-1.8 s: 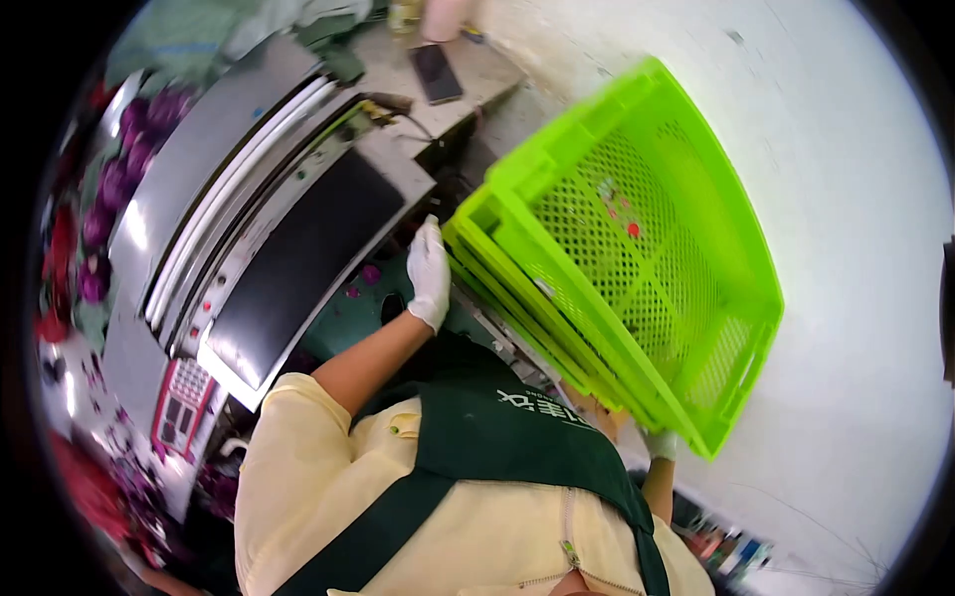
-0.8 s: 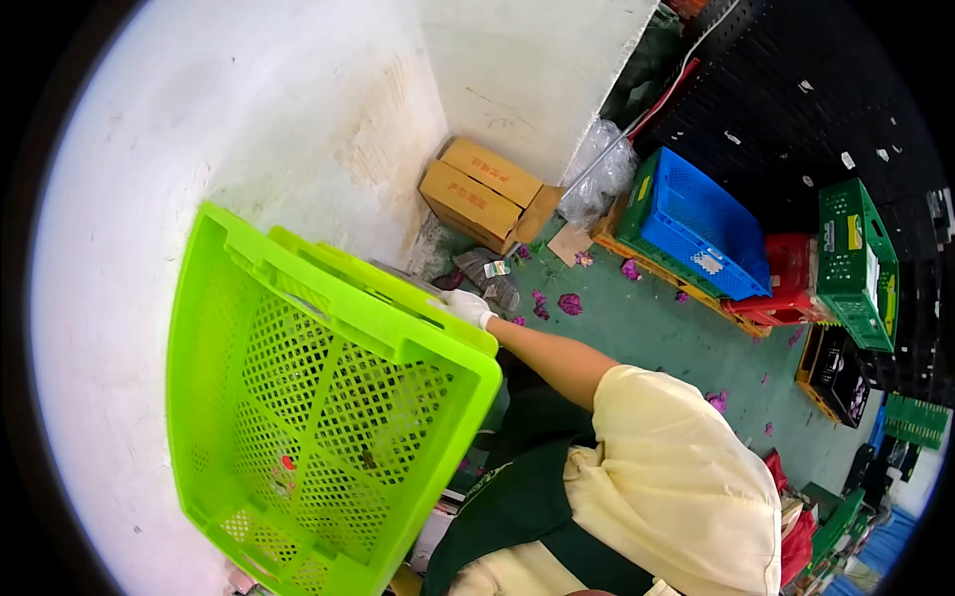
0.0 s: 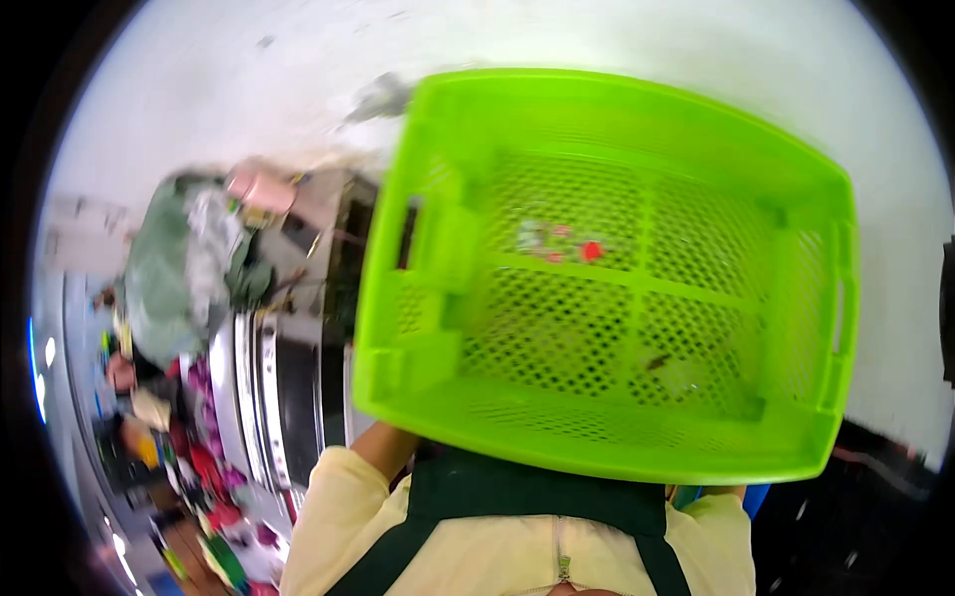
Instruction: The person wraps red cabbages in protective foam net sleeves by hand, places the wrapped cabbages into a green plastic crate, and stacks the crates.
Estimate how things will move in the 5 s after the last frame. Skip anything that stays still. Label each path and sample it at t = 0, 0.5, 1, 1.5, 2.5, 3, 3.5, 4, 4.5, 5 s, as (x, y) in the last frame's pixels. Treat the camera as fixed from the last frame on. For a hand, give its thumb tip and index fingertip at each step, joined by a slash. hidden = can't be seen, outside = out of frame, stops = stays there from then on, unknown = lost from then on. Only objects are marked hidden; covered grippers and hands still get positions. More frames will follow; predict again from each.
stack of green plastic crates: (612, 276) (287, 376) (142, 437) stops
white foam net sleeve: hidden hidden hidden hidden hidden (147, 291) (205, 456) (228, 469) (242, 506) (259, 528)
left hand: (458, 335)/(467, 325) (461, 328)/(468, 316) (324, 425)/(336, 413) (225, 459)/(232, 439) (241, 501)/(226, 517) (233, 519)/(242, 526) (248, 506)/(224, 509) (224, 493)/(223, 486) (238, 524)/(241, 520) (237, 529)/(232, 531)
right hand: (687, 342)/(680, 346) (637, 383)/(632, 389) (501, 415)/(504, 420) (191, 316)/(193, 316) (210, 271)/(210, 267) (147, 301)/(148, 287) (198, 446)/(204, 441) (224, 455)/(230, 450) (230, 486)/(239, 485) (241, 517)/(242, 513)

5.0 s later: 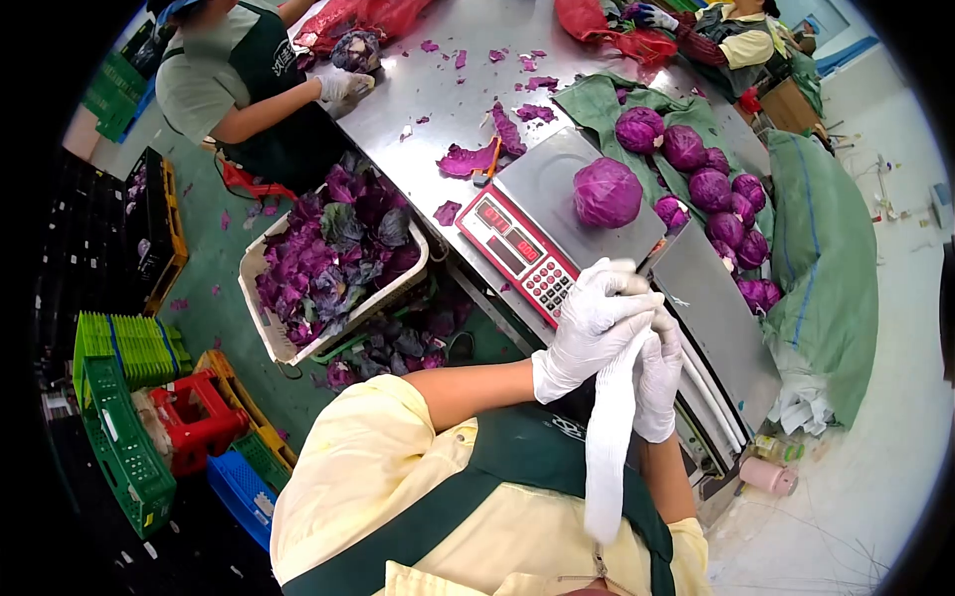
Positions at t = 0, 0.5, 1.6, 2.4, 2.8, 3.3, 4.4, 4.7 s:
red cabbage: (606, 194) (606, 194) (569, 289) (756, 411) (759, 360) (748, 361) (758, 359) (740, 400)
white foam net sleeve: (612, 425) (659, 363) (570, 307) (757, 407) (755, 362) (745, 367) (756, 359) (738, 400)
clear plastic wrap sheet: hidden hidden hidden hidden hidden hidden (758, 373) (733, 400)
left hand: (647, 317)/(656, 300) (618, 323)/(623, 318) (538, 203)/(589, 263) (752, 344)/(751, 319) (772, 323)/(763, 329) (757, 322)/(755, 302) (737, 369)/(780, 328) (761, 368)/(736, 376)
right hand: (647, 333)/(643, 309) (700, 271)/(681, 283) (633, 325)/(603, 322) (780, 407)/(770, 387) (784, 360)/(793, 353) (776, 365)/(767, 354) (772, 375)/(784, 348) (748, 439)/(745, 393)

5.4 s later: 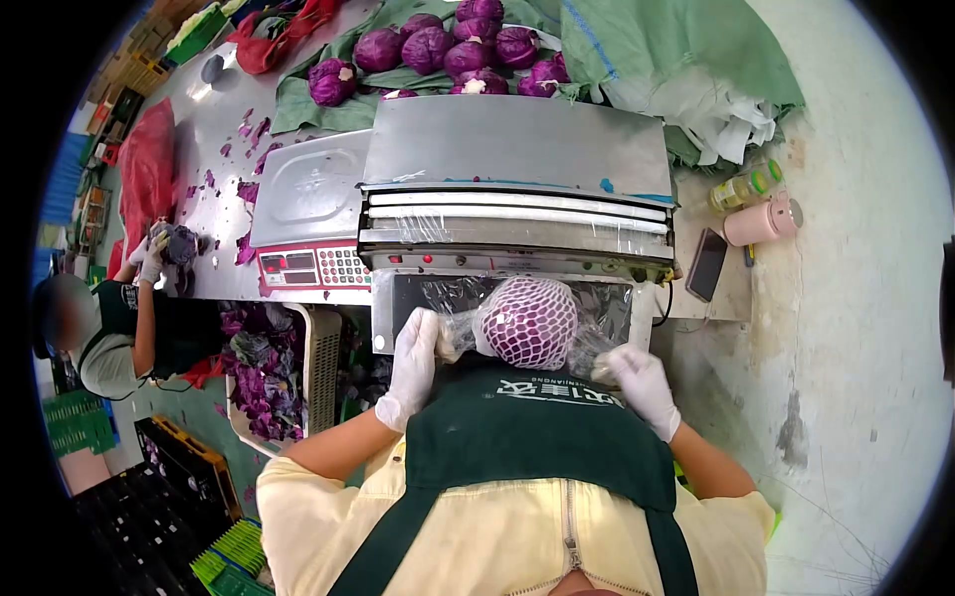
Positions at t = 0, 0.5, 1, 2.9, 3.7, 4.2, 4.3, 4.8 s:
red cabbage: (528, 322) (520, 379) (385, 432) hidden hidden hidden hidden hidden
white foam net sleeve: (528, 322) (520, 375) (387, 430) hidden hidden hidden hidden hidden
red cabbage: (331, 82) (331, 82) (331, 82) (331, 82) (329, 96) (299, 135) (297, 157) (306, 171)
clear plastic wrap sheet: (522, 328) (520, 379) (387, 430) hidden hidden hidden hidden hidden
left hand: (434, 317)/(442, 337) (502, 389)/(510, 372) (441, 354)/(451, 329) (328, 82)/(305, 49) (326, 80)/(299, 84) (304, 148)/(271, 113) (309, 169)/(278, 132) (321, 187)/(284, 157)
right hand: (616, 350)/(603, 352) (538, 386)/(533, 382) (412, 375)/(388, 369) (812, 508)/(822, 514) (799, 344)/(806, 336) (775, 308)/(783, 291) (764, 279)/(774, 260) (700, 131)/(698, 127)

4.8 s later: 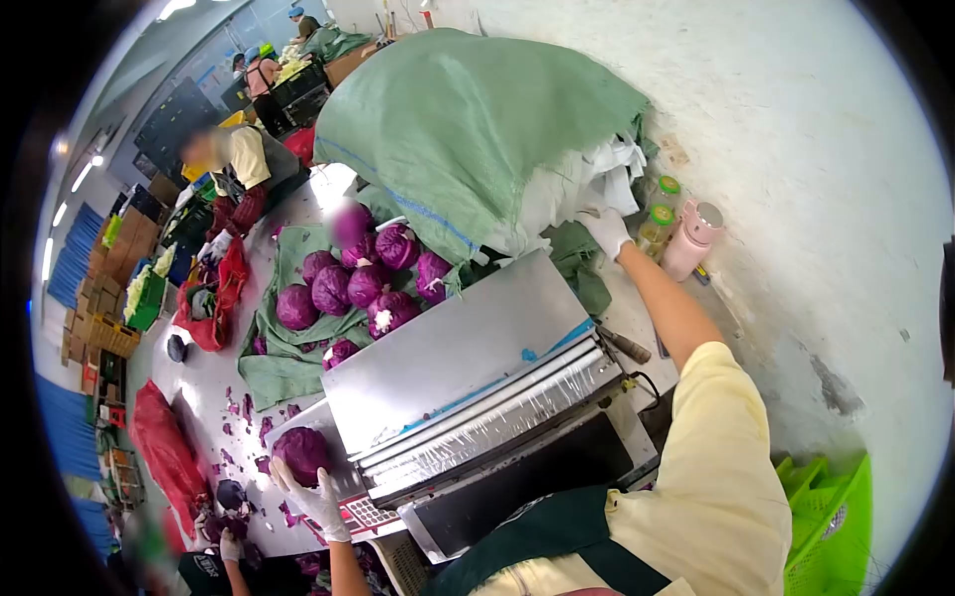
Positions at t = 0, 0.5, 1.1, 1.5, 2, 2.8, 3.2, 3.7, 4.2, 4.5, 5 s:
red cabbage: (300, 454) (299, 457) (299, 457) (299, 457) (299, 457) (307, 521) outside (478, 569) (430, 386) (438, 361) (452, 373)
white foam net sleeve: hidden (565, 287) (474, 483) (438, 556) (340, 532) (299, 516) outside (475, 559) (437, 393) (440, 361) (460, 371)
left hand: (318, 469)/(277, 459) (346, 453)/(310, 439) (415, 511)/(424, 519) (357, 535)/(355, 523) (341, 536)/(354, 528) (279, 515)/(296, 493) (310, 548)/(341, 548) (369, 548)/(375, 527) (375, 357)/(403, 348) (391, 336)/(423, 334) (385, 382)/(368, 363)
right hand: (581, 215)/(579, 210) (586, 299)/(579, 308) (471, 415)/(474, 427) (380, 510)/(377, 504) (328, 468)/(326, 460) (281, 482)/(287, 477) outside/(380, 595) (486, 514)/(463, 521) (447, 329)/(436, 347) (449, 312)/(432, 330) (462, 307)/(460, 318)

